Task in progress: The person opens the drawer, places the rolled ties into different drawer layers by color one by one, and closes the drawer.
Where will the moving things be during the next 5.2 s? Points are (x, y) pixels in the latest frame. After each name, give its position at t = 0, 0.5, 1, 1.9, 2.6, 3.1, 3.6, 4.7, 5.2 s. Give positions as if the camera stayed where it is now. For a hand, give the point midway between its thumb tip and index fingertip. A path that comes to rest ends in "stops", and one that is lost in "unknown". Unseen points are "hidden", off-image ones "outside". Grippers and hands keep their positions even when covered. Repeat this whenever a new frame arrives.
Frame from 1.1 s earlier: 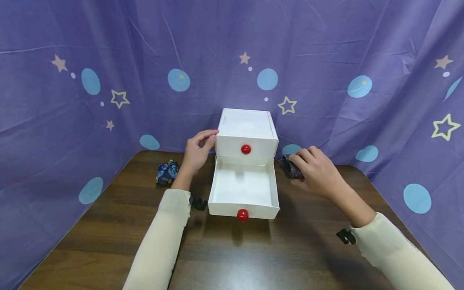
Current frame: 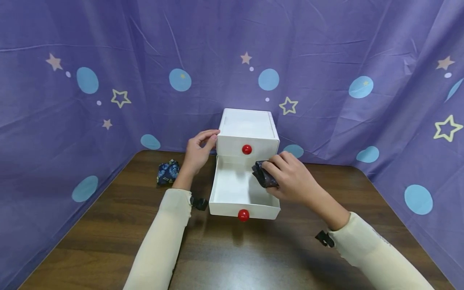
dark maroon patterned rolled tie: (265, 174) (254, 175) (248, 174) (247, 179) (249, 182) (251, 184) (253, 185) (255, 182) (255, 182)
right hand: (259, 175) (247, 176) (242, 175) (240, 183) (240, 189) (240, 191) (241, 187) (230, 200) (226, 215)

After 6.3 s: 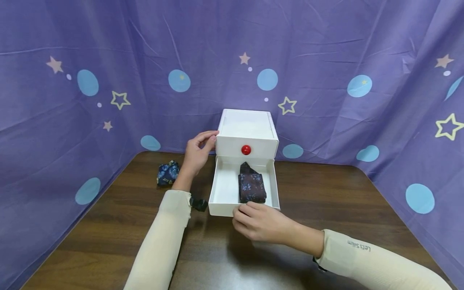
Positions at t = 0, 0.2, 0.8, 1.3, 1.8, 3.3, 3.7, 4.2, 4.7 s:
white drawer with red knob: (244, 193) (244, 192) (244, 191) (244, 189) (245, 188) (245, 181) (246, 180) (246, 177) (245, 176)
right hand: (233, 221) (232, 219) (233, 211) (233, 209) (233, 206) (236, 197) (236, 193) (235, 189) (234, 186)

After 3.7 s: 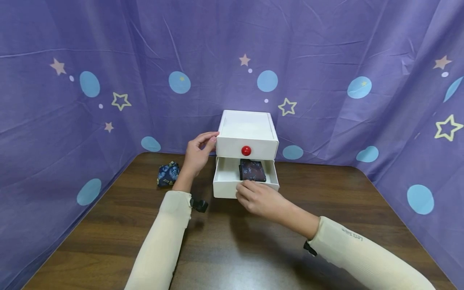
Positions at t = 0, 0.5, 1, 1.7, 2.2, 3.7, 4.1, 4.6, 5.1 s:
white drawer with red knob: (246, 180) (246, 178) (245, 177) (245, 174) (245, 172) (245, 170) stops
right hand: (236, 193) (234, 190) (234, 187) (235, 181) (235, 178) (235, 171) stops

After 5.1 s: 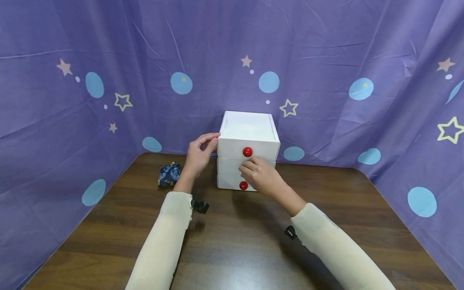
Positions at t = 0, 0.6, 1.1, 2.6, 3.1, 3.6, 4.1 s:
left hand: (213, 136) (213, 136) (213, 137) (213, 136) (209, 139) (220, 163) (232, 186)
right hand: (235, 172) (245, 154) (263, 139) (273, 147) stops

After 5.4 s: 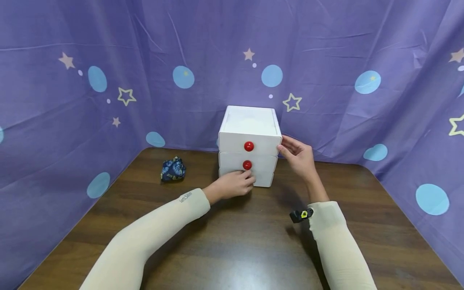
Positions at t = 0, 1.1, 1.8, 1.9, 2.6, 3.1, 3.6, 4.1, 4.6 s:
white drawer with red knob: (246, 180) (246, 181) (246, 184) (246, 184) (245, 187) stops
left hand: (243, 184) (243, 188) (242, 193) (242, 194) (243, 200) (241, 202) (242, 203) stops

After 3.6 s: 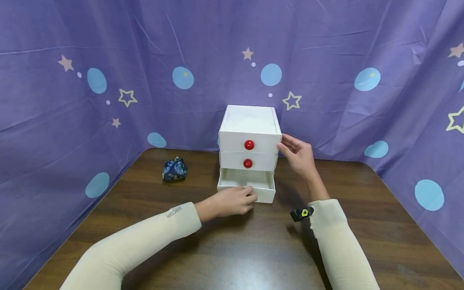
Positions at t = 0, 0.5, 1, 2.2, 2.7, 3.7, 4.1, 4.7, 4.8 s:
white drawer with red knob: (246, 187) (247, 188) (246, 189) (246, 192) (246, 193) (246, 196) stops
left hand: (243, 202) (243, 204) (242, 205) (243, 212) (243, 214) (244, 219) (244, 222) (245, 226) (245, 227)

